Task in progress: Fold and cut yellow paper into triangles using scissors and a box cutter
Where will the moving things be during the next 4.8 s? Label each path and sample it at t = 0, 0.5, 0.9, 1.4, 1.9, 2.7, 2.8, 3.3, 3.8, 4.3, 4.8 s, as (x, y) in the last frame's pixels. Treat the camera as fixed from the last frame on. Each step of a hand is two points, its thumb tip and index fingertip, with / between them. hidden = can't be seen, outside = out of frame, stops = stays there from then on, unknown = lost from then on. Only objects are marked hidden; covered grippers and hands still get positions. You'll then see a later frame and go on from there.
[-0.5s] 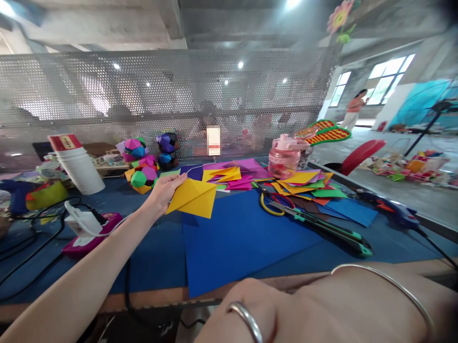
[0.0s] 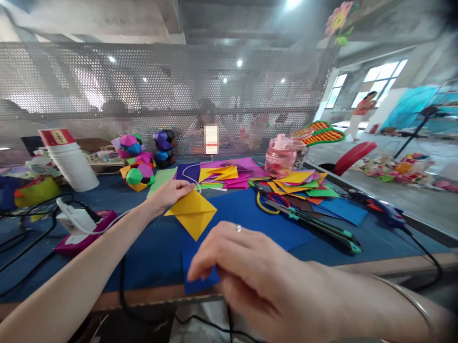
folded yellow paper: (193, 212) (222, 225) (226, 234) (227, 238) (226, 238) (231, 223) (238, 228) (261, 239) (256, 235) (258, 237) (256, 239)
black and green box cutter: (321, 226) (309, 217) (308, 220) (335, 253) (334, 269) (350, 297) (354, 307) (357, 329) (345, 331) (359, 315) (338, 303)
left hand: (199, 187)/(194, 191) (231, 198)/(227, 205) (233, 227)/(232, 220) (229, 237)/(241, 218) (212, 223)/(221, 202) (243, 218)/(239, 212) (249, 225)/(243, 217) (270, 236)/(267, 229) (268, 229)/(264, 223) (262, 232)/(263, 222) (255, 243)/(276, 239)
right hand: (227, 279)/(198, 291) (312, 219)/(308, 215) (306, 223)/(303, 213) (321, 260)/(317, 242) (318, 269)/(307, 250) (328, 286)/(314, 275) (326, 291)/(316, 292) (330, 294)/(326, 312) (312, 300)/(313, 321) (322, 285)/(340, 319) (310, 290)/(328, 311)

